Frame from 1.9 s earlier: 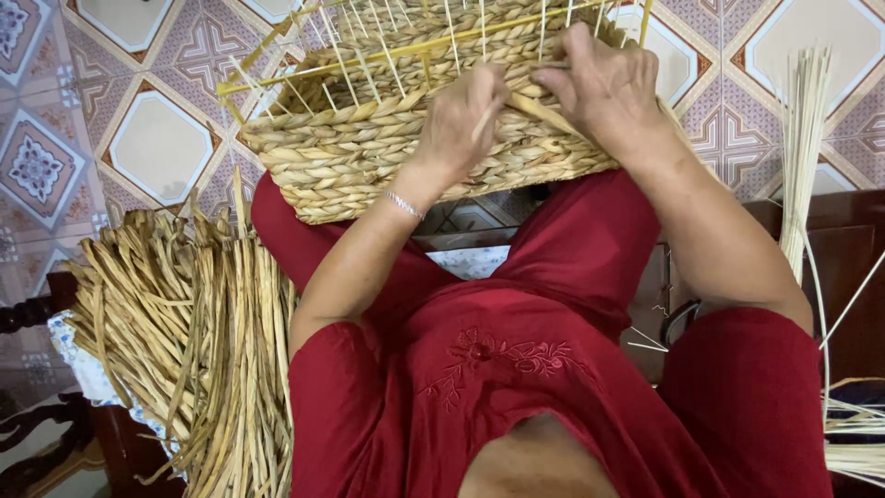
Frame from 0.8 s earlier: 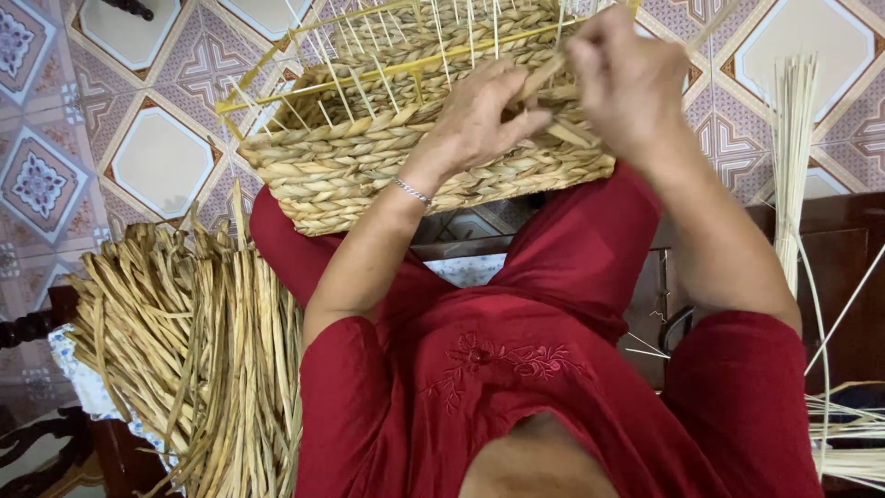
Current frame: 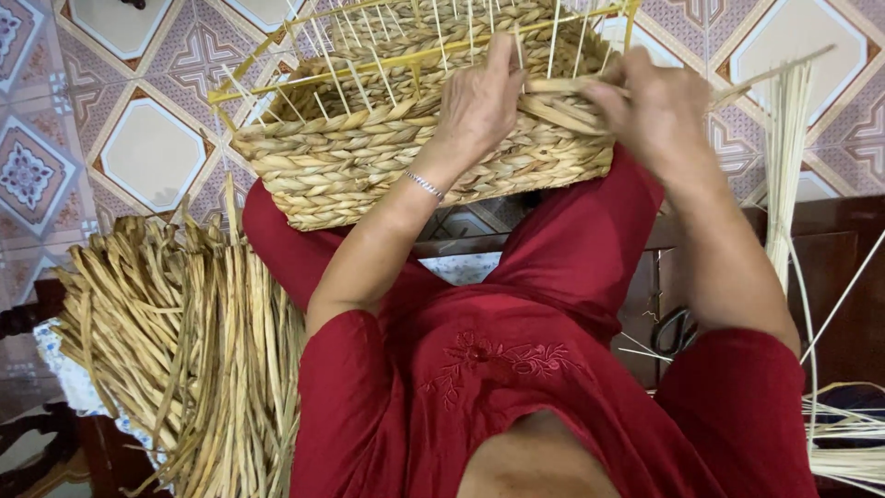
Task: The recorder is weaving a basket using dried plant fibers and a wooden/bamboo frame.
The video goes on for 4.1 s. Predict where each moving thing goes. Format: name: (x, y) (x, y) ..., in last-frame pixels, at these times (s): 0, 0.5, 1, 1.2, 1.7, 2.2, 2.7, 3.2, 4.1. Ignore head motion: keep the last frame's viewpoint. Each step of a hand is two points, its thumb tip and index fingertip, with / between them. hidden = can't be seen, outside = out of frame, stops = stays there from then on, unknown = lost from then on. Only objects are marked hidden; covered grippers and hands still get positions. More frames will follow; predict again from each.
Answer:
long golden dried fiber strand: hidden hidden hidden (214, 353) (229, 375) (286, 315) (265, 404) (355, 311) (355, 311)
tan dried fiber strand: hidden hidden hidden hidden (342, 193) (462, 158) (693, 155) (689, 128) (704, 81)
left hand: (515, 68)/(513, 62) (484, 77)/(480, 52) (221, 274)/(210, 272) (236, 288)/(225, 292) (329, 221)/(321, 214) (419, 181)/(408, 173) (470, 118)/(460, 93) (505, 110)/(499, 108) (516, 65)/(516, 51)
right hand: (596, 89)/(619, 82) (752, 100)/(738, 45) (538, 91)/(540, 88) (544, 87)/(542, 86) (542, 88)/(543, 85) (496, 135)/(493, 130) (713, 54)/(700, 44) (542, 92)/(553, 90) (556, 127)/(574, 98)

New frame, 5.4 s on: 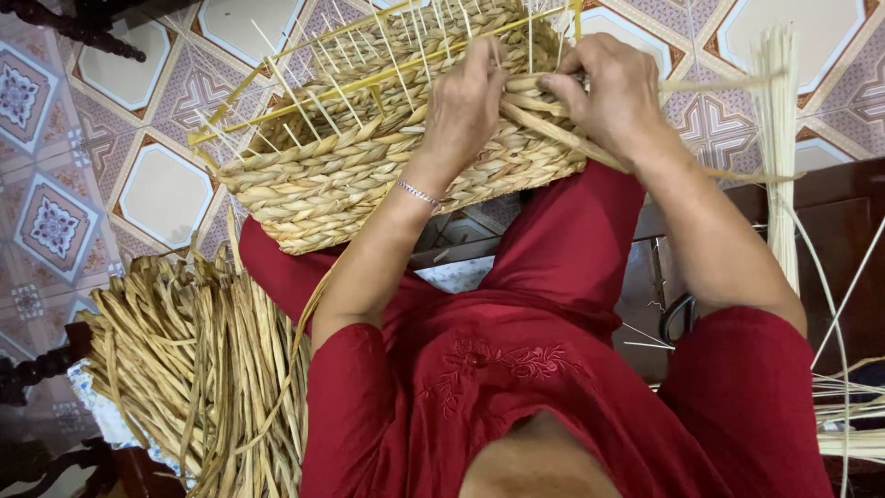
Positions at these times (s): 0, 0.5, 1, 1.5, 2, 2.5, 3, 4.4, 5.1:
tan dried fiber strand: (595, 149) (729, 155) hidden hidden hidden hidden hidden hidden hidden
left hand: (498, 71)/(494, 53) (497, 64)/(513, 24) (520, 119)/(534, 76) (521, 93)/(518, 89) (520, 57)/(507, 20) (521, 60)/(541, 39) (529, 76)/(551, 62) (522, 57)/(543, 39) (530, 54)/(524, 40)
right hand: (546, 87)/(571, 78) (563, 128)/(577, 103) (567, 52)/(570, 40) (556, 75)/(574, 42) (586, 78)/(596, 81) (575, 109)/(588, 96) (587, 57)/(596, 57) (572, 115)/(587, 97) (572, 48)/(565, 43)

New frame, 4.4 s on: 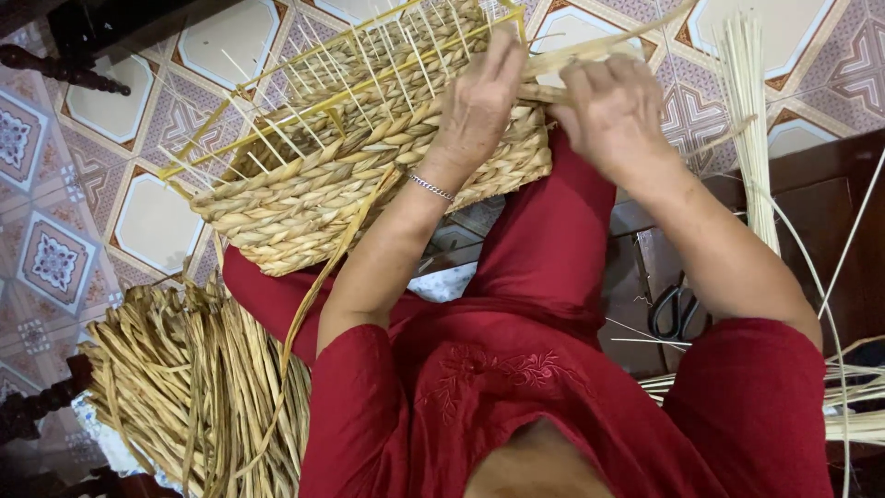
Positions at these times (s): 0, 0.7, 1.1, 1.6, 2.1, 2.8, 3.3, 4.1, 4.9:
woven basket with yellow frame: (362, 145) (366, 139) (365, 141) (367, 141) (367, 144) (377, 139) (375, 133) (374, 135) (397, 138)
long golden dried fiber strand: (297, 321) (297, 321) (297, 321) (297, 321) (296, 322) (310, 327) (549, 161) (635, 182) (619, 239)
left hand: (500, 60)/(518, 40) (508, 56)/(500, 43) (517, 94)/(511, 80) (479, 152)/(483, 119) (378, 204)/(368, 192) (467, 159)/(461, 150) (544, 119)/(549, 102) (513, 55)/(519, 71) (397, 17)/(400, 58)
right hand: (554, 114)/(567, 95) (549, 47)/(541, 43) (529, 49)/(533, 26) (574, 45)/(586, 28) (621, 7)/(614, 15) (723, 46)/(707, 35) (629, 64)/(609, 66) (579, 16)/(579, 14) outside/(556, 19)

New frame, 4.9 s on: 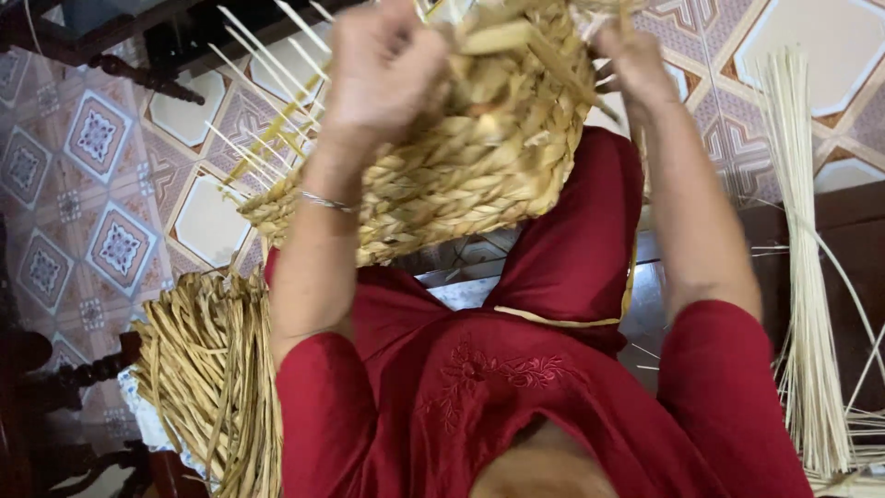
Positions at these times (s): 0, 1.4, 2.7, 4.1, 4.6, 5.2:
woven basket with yellow frame: (422, 145) (398, 186) (352, 215) (353, 207) (355, 206) (339, 223)
long golden dried fiber strand: (632, 263) (400, 386) (291, 299) (318, 303) (316, 328) (307, 320)
left hand: (432, 32)/(431, 70) (289, 199)/(255, 184) (328, 230)/(305, 194) (299, 235)/(283, 236) (304, 198)/(248, 179) (338, 244)/(328, 210)
right hand: (599, 20)/(588, 43) (543, 223)/(537, 203) (332, 225)/(308, 215) (318, 206)/(326, 211) (359, 263)/(363, 247) (289, 230)/(314, 221)

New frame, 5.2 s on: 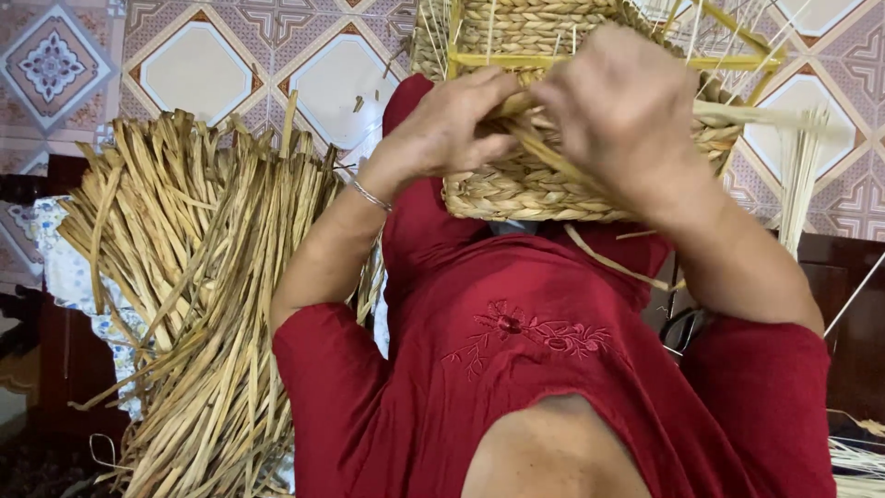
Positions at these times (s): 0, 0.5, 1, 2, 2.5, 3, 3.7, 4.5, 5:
long golden dried fiber strand: (588, 180) (616, 220) (602, 221) (679, 254) (662, 286) (645, 302) (686, 287) (652, 238) (643, 245)
left hand: (510, 142)/(520, 103) (515, 111)/(503, 103) (517, 78)/(509, 46) (543, 157)/(533, 130) (530, 115)/(523, 117) (539, 76)/(558, 65) (539, 117)/(555, 102) (554, 133)/(549, 120) (563, 107)/(564, 85)
right hand: (534, 95)/(574, 95) (571, 88)/(592, 92) (573, 117)/(589, 132) (566, 107)/(575, 100) (555, 111)/(595, 100) (592, 127)/(616, 137) (623, 141)/(634, 137) (620, 110)/(636, 107) (601, 151)/(622, 153)

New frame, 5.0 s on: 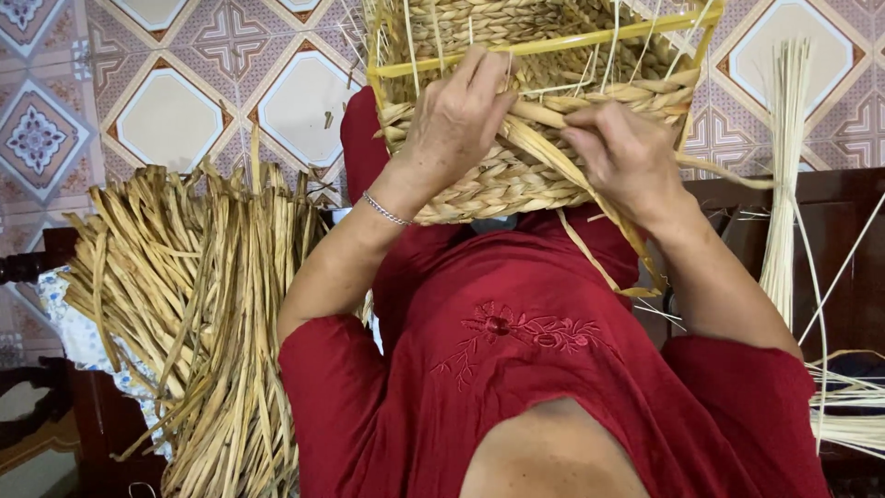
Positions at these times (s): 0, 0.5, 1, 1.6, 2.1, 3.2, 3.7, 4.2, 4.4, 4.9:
woven basket with yellow frame: (528, 108) (535, 103) (539, 98) (536, 88) (532, 93) (527, 86) (519, 92) (520, 87) (521, 106) (526, 102)
long golden dried fiber strand: (615, 219) (680, 208) (719, 215) (552, 173) (554, 192) (530, 184) (542, 136) (553, 93) (557, 78) (592, 78)
left hand: (509, 90)/(503, 68) (512, 81)/(505, 73) (520, 111)/(519, 110) (490, 94)/(514, 85) (475, 25)/(474, 27) (491, 107)/(491, 111) unknown
right hand: (558, 128)/(581, 125) (689, 231)/(697, 222) (793, 167)/(795, 156) (539, 140)/(541, 129) (519, 149)/(531, 132) (508, 149)/(514, 126) (501, 149)/(501, 135) (500, 151)/(497, 123) (504, 151)/(500, 133) (514, 153)/(505, 133)

